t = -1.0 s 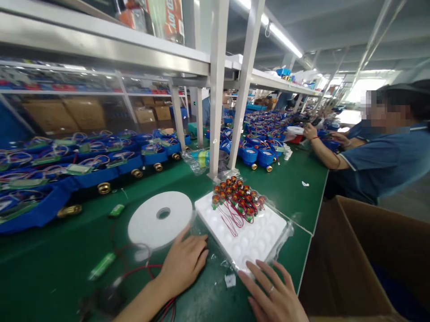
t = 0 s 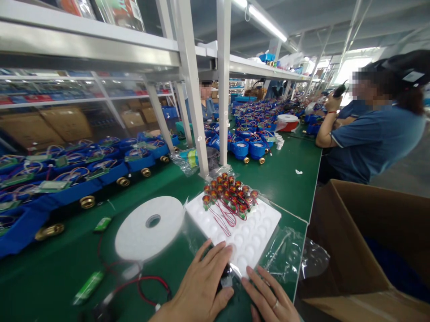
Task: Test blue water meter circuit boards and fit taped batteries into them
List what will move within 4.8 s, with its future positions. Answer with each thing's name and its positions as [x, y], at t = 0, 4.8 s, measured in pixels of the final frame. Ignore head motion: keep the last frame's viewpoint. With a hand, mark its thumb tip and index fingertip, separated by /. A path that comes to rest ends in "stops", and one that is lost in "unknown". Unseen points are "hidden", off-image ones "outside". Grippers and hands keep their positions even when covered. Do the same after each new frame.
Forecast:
left hand: [229, 288]/[232, 251] [225, 255]/[233, 235]

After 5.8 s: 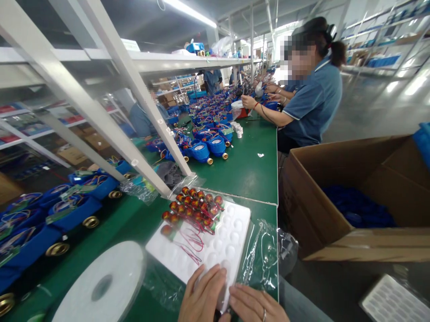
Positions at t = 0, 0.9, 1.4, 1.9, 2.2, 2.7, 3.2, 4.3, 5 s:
clear plastic wrap: [263, 253] [263, 253] [256, 230] [258, 227] [260, 227] [258, 235] [260, 243] stops
left hand: [229, 311]/[226, 277] [226, 312]/[227, 281] [229, 319]/[227, 288] [233, 321]/[227, 285] [233, 320]/[227, 284] [229, 315]/[227, 287] outside/[221, 312] [254, 272]/[241, 233] [223, 210]/[231, 211]

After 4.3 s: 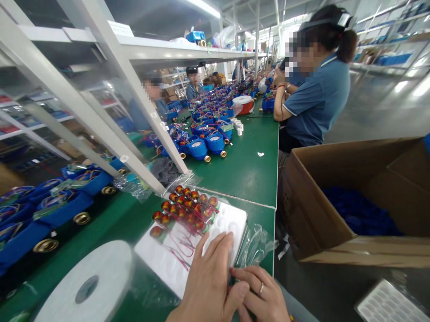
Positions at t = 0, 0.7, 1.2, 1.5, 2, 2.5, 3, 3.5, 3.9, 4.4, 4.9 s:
left hand: [246, 284]/[235, 239] [215, 215]/[224, 215] [207, 280]/[213, 287] [207, 292]/[212, 301] [217, 289]/[224, 276] [231, 273]/[230, 248] [245, 257]/[242, 232] [238, 232]/[236, 215] [227, 242]/[227, 226] [206, 258]/[219, 234] [189, 280]/[202, 250]
right hand: [244, 294]/[232, 291] [245, 295]/[229, 291] [245, 298]/[228, 291] [244, 298]/[229, 293] [245, 296]/[230, 292] [246, 294]/[230, 290] [248, 292]/[232, 291] [248, 292]/[233, 290] [249, 293]/[233, 290] [246, 295]/[231, 292] [244, 305]/[227, 296]

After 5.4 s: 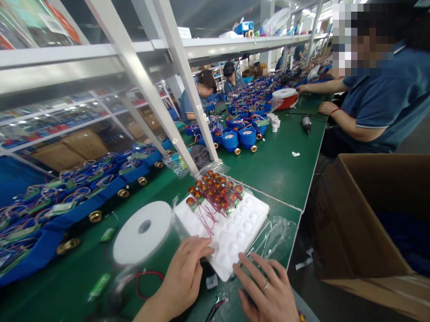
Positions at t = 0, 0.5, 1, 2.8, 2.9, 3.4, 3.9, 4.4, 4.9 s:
clear plastic wrap: [274, 240] [261, 237] stops
left hand: [198, 262]/[212, 243] [199, 258]/[203, 243] [215, 248]/[217, 228] [226, 176]/[234, 181] [223, 177]/[232, 182] [209, 188]/[219, 190] [205, 199]/[214, 197] [199, 210]/[209, 207] [184, 225]/[198, 222]
right hand: [247, 281]/[235, 267] [220, 297]/[217, 275] [222, 294]/[218, 275] [232, 275]/[222, 269] [232, 275]/[222, 269] [230, 291]/[220, 271] [227, 287]/[220, 271] stops

